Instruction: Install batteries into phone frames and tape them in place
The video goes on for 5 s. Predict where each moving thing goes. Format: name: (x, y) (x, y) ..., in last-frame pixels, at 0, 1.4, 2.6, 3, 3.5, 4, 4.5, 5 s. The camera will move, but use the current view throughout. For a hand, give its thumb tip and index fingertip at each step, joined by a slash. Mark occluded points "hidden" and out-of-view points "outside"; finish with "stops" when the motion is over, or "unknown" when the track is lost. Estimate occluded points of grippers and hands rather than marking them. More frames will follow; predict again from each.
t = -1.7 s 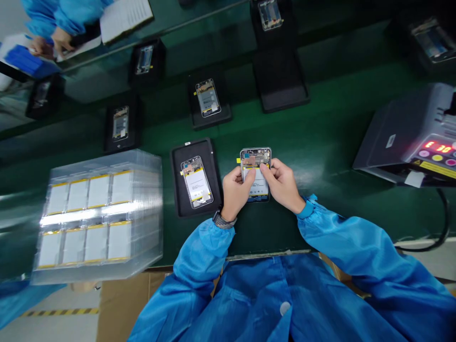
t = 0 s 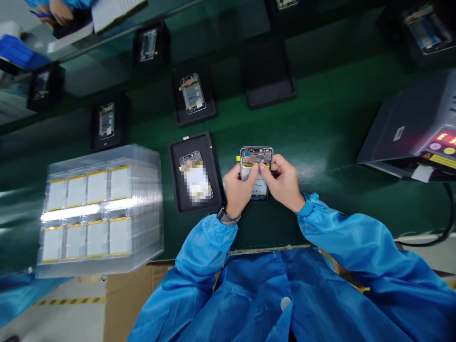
small piece of white tape: (422, 173) (422, 173) (422, 173) (418, 173) (335, 185) (273, 184) (271, 188) (271, 190)
left hand: (257, 166)/(256, 167) (258, 166)/(257, 168) (266, 171)/(260, 165) (266, 171)/(260, 166) (269, 175)/(261, 165) stops
right hand: (260, 166)/(262, 169) (261, 167)/(262, 169) (435, 176)/(426, 183) (422, 175)/(420, 180) (340, 187)/(340, 189) (270, 189)/(279, 193) (272, 187)/(279, 192) (263, 192)/(269, 187)

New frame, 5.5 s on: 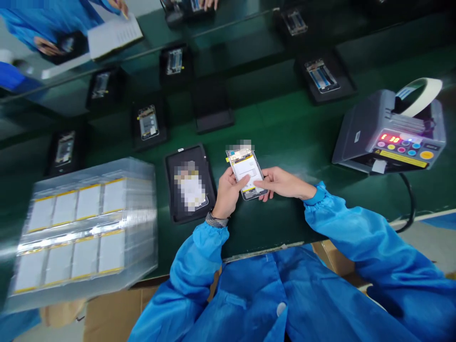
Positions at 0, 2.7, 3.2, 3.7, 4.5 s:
phone frame with white battery: (246, 172) (154, 117) stops
open phone frame: (321, 76) hidden hidden (281, 66) (219, 170)
white battery with yellow edges: hidden hidden hidden (125, 181) (233, 167)
left hand: (253, 176)/(244, 166) (48, 259)/(39, 268) (40, 252)/(12, 274) (117, 196)/(102, 187) (230, 167)/(224, 158)

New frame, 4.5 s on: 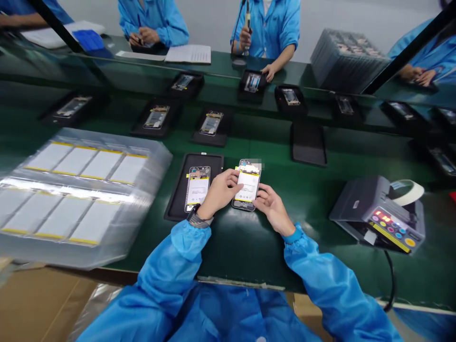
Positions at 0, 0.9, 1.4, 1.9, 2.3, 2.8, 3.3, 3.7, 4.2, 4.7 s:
open phone frame: (247, 185) (259, 194) (255, 200) (257, 200) (257, 202) (260, 201) (267, 207) (266, 208) (266, 207) (265, 203)
white battery with yellow edges: (247, 187) (258, 197) (254, 204) (257, 204) (257, 206) (260, 206) (267, 210) (266, 211) (266, 210) (265, 206)
small piece of white tape: (370, 237) (370, 237) (370, 237) (370, 237) (370, 237) (370, 237) (370, 237) (370, 237) (370, 236) (279, 223)
left hand: (244, 186)/(242, 177) (261, 192)/(253, 192) (259, 191)/(254, 199) (259, 193)/(255, 199) (261, 194)/(255, 202) (264, 195)/(260, 197) (274, 206)/(266, 200) (272, 206)/(266, 200) stops
right hand: (252, 203)/(256, 187) (265, 190)/(266, 188) (263, 191)/(263, 191) (263, 193)/(263, 190) (262, 195)/(263, 195) (266, 192)/(267, 193) (324, 219)/(323, 222) (376, 238)/(375, 246) (372, 237)/(374, 245) (283, 226)/(283, 229)

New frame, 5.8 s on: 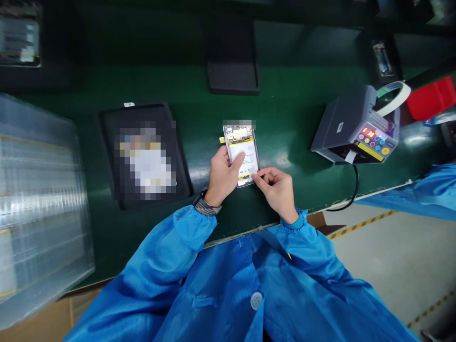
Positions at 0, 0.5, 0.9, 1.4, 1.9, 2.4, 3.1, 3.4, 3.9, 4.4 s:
open phone frame: (242, 155) (241, 155) (241, 153) (239, 154) (228, 145) (241, 129) (259, 116) (207, 58) (188, 54) (188, 54)
white battery with yellow edges: (242, 159) (241, 159) (241, 157) (240, 157) (229, 148) (241, 132) (258, 119) (207, 62) (188, 58) (188, 58)
left hand: (249, 152)/(241, 147) (248, 151)/(240, 146) (247, 151)/(240, 145) (246, 151)/(239, 146) (238, 142)/(226, 135) (262, 123)/(244, 118) (265, 108)/(263, 104) (224, 54)/(216, 58) (162, 20)/(147, 17) outside
right hand: (253, 175)/(257, 179) (256, 171)/(259, 179) (261, 168)/(265, 164) (249, 168)/(250, 172) (234, 163)/(236, 164) (251, 154)/(244, 149) (271, 128)/(261, 130) (263, 129)/(258, 131) (260, 133)/(258, 140) (258, 137)/(256, 138)

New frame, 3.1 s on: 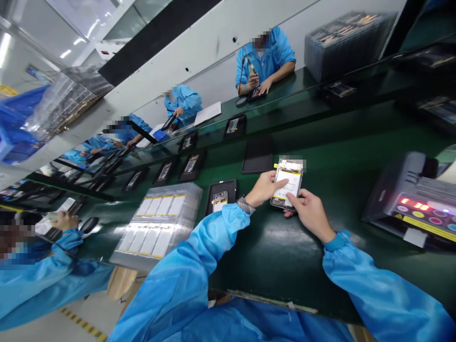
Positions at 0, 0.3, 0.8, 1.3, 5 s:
open phone frame: (287, 184) (261, 155) (214, 163) stops
white battery with yellow edges: (286, 186) (261, 157) (214, 165) stops
open phone frame: (438, 109) (438, 109) (438, 109) hidden (339, 93)
left hand: (289, 180)/(287, 177) (267, 153)/(264, 154) (241, 148)/(235, 150) (145, 215)/(139, 219) (258, 203)/(264, 200)
right hand: (285, 194)/(289, 195) (287, 194)/(289, 195) (286, 196)/(289, 202) (285, 200)/(291, 200) (359, 61)/(359, 76)

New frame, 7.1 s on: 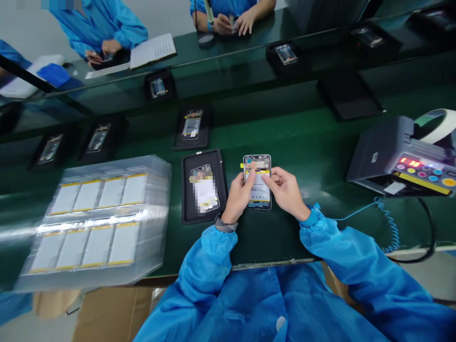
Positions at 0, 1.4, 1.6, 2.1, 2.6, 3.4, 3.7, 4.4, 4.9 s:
open phone frame: (257, 181) (261, 186) (262, 187) (262, 187) (262, 187) (263, 187) (261, 187) (273, 189) (268, 185)
white battery with yellow edges: (257, 186) (261, 192) (262, 193) (262, 192) (262, 192) (264, 192) (261, 192) (273, 192) (269, 188)
left hand: (255, 170)/(257, 177) (265, 176)/(262, 178) (265, 176)/(264, 178) (262, 176)/(263, 176) (263, 178)/(263, 180) (263, 177)/(263, 183) (264, 178)/(263, 181) (278, 192)/(272, 180) (273, 184)/(266, 176)
right hand: (262, 176)/(264, 178) (266, 178)/(272, 189) (266, 179)/(273, 190) (269, 180)/(266, 182) (268, 180)/(276, 190) (268, 175)/(270, 185) (267, 178)/(268, 186) (284, 172)/(284, 178) (398, 191)/(393, 197)

